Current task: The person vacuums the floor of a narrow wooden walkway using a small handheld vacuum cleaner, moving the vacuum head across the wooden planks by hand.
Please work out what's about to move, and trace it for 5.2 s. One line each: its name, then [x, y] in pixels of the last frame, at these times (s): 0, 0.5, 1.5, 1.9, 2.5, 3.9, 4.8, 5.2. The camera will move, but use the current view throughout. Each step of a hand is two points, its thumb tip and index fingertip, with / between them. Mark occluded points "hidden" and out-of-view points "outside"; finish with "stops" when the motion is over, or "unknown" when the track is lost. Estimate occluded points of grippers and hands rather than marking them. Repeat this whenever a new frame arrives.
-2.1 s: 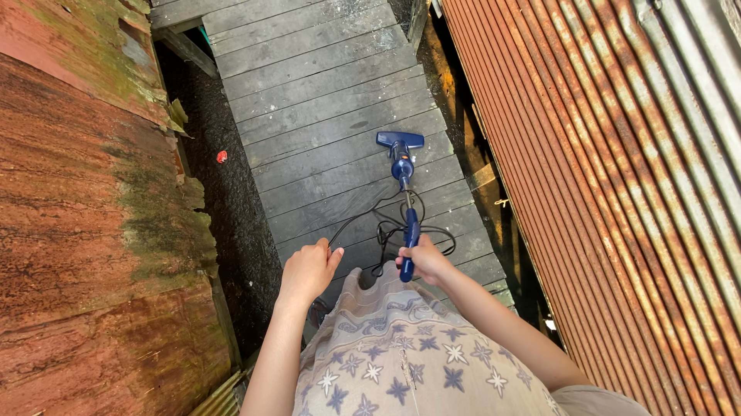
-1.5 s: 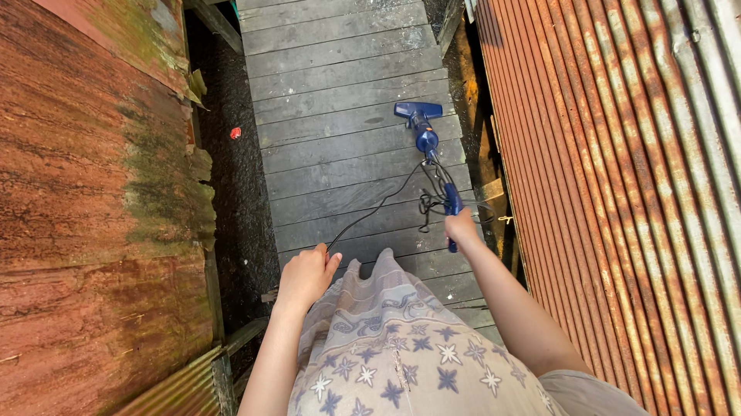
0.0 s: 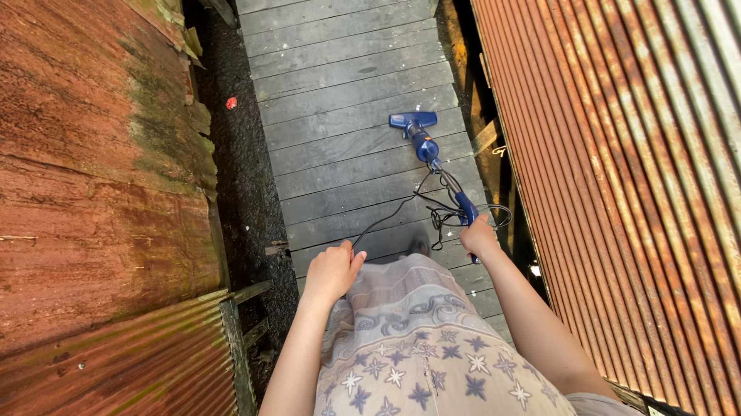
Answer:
blue stick vacuum cleaner: [430, 156] [445, 192] [471, 271] [471, 313] [466, 372] outside outside outside
black power cord: [404, 201] [434, 242] [476, 359] [471, 409] outside outside outside outside
left hand: [363, 254]/[348, 260] [391, 294]/[374, 300] outside outside outside outside outside outside
right hand: [466, 231]/[481, 224] [483, 268]/[497, 254] [514, 349]/[525, 332] [512, 394]/[525, 377] outside outside outside outside

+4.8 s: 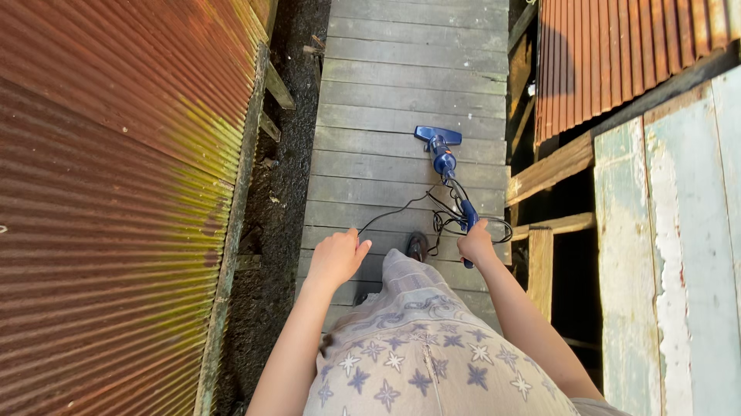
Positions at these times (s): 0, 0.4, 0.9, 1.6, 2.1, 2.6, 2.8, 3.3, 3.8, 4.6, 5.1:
blue stick vacuum cleaner: [446, 169] [438, 209] [441, 236] [467, 297] [476, 345] [460, 387] [452, 406] outside outside outside outside
black power cord: [411, 202] [404, 255] [418, 288] [466, 371] outside outside outside outside outside outside outside
left hand: [369, 243]/[352, 246] [358, 296]/[341, 296] [374, 327]/[356, 328] [430, 414]/[411, 411] outside outside outside outside outside outside outside
right hand: [464, 239]/[478, 230] [459, 287]/[473, 276] [461, 318]/[476, 307] [500, 381]/[514, 368] outside/[518, 413] outside outside outside outside outside outside

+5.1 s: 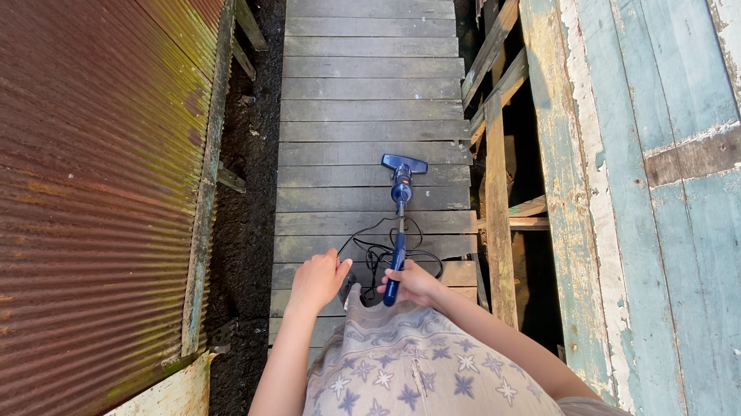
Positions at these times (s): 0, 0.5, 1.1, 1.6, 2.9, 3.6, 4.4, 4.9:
blue stick vacuum cleaner: [402, 196] [400, 176] [400, 170] [398, 154] [450, 84] [387, 68] [299, 91] [293, 99]
black power cord: [374, 245] [361, 226] [362, 200] [354, 186] [441, 97] [380, 99] [300, 112] [274, 113]
left hand: [349, 262]/[333, 268] [330, 259]/[315, 266] [320, 238]/[305, 242] [323, 214]/[308, 221] [406, 129]/[390, 134] [356, 135]/[342, 140] [281, 150]/[268, 156] [254, 151]/[243, 159]
right hand: [389, 271]/[391, 270] [382, 247]/[382, 248] [402, 239]/[404, 241] [370, 222]/[373, 221] [474, 147]/[479, 148] [434, 142]/[439, 141] [348, 155]/[354, 154] [342, 155]/[349, 154]

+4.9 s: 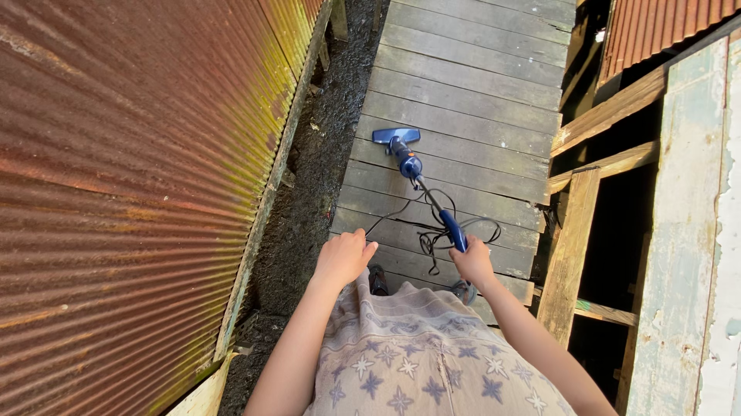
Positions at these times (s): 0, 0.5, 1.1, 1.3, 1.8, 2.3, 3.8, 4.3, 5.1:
blue stick vacuum cleaner: [412, 171] [409, 155] [419, 127] [421, 125] [421, 123] [415, 118] [411, 110] [410, 106] [406, 91]
black power cord: [405, 206] [394, 195] [415, 158] [420, 149] [426, 148] [413, 143] [400, 129] [398, 127] [388, 121]
left hand: [375, 244]/[358, 246] [360, 245]/[344, 247] [383, 204]/[367, 208] [388, 194]/[372, 198] [397, 187]/[380, 189] [383, 180]/[365, 181] [364, 169]/[348, 171] [363, 168]/[345, 171] [357, 174]/[340, 176]
right hand: [452, 250]/[459, 250] [442, 231]/[450, 228] [455, 200]/[462, 194] [449, 196]/[458, 190] [464, 195]/[471, 188] [461, 190]/[464, 186] [448, 174]/[451, 175] [446, 171]/[449, 171] [430, 156]/[434, 164]

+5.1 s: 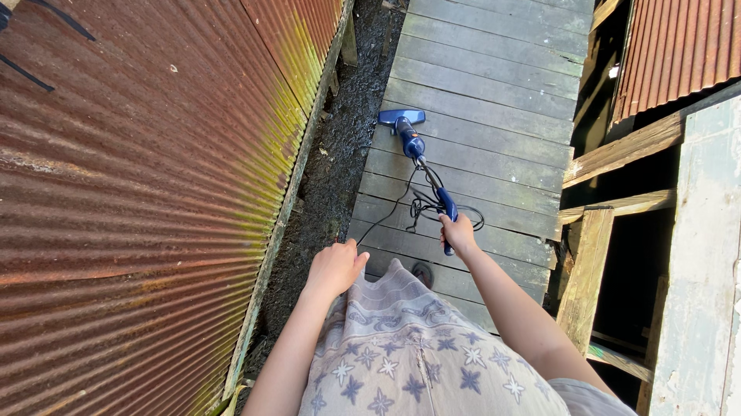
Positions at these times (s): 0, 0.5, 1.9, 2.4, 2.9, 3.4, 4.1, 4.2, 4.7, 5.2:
blue stick vacuum cleaner: [416, 153] [406, 171] [409, 172] [409, 177] [398, 193] [397, 210] [416, 277] [416, 284] [404, 317] [390, 357]
black power cord: [398, 201] [386, 222] [393, 214] [393, 218] [380, 228] [375, 254] [407, 350] [407, 356] [383, 396] outside
left hand: [366, 256]/[349, 255] [365, 257]/[349, 257] [367, 255]/[351, 257] [366, 262]/[349, 262] [347, 266]/[332, 263] [344, 284]/[330, 279] [382, 393]/[369, 388] [379, 405]/[365, 401] outside outside
right hand: [439, 218]/[443, 225] [404, 248]/[410, 248] [432, 248]/[441, 236] [438, 253]/[450, 237] [426, 273]/[436, 261] [422, 291]/[433, 281] [450, 357]/[459, 345] [449, 363]/[458, 350] [433, 395]/[443, 382] outside

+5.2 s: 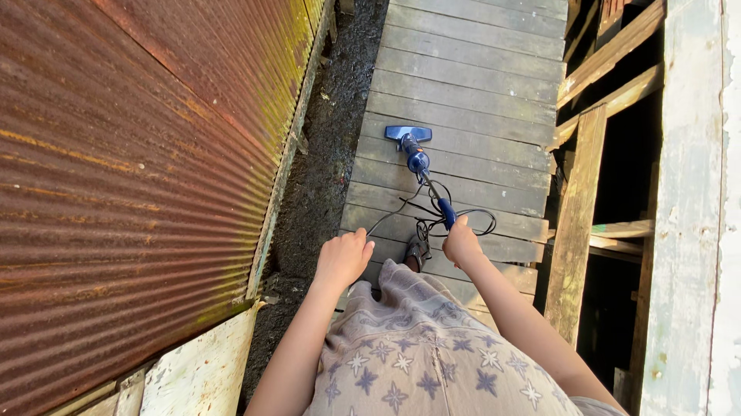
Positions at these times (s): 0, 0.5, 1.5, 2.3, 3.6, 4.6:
blue stick vacuum cleaner: [419, 166] [416, 197] [453, 165] [476, 160] [446, 130] [456, 105]
black power cord: [405, 203] [400, 239] [475, 200] [501, 194] [471, 157] [493, 125]
left hand: [372, 244]/[358, 242] [369, 268]/[357, 265] [455, 241]/[441, 243] [486, 236]/[472, 239] [458, 199]/[445, 203] [484, 163]/[470, 167]
right hand: [450, 241]/[460, 230] [450, 279]/[460, 269] [522, 226]/[526, 214] [547, 202]/[549, 189] [521, 178]/[526, 163] [538, 139]/[538, 128]

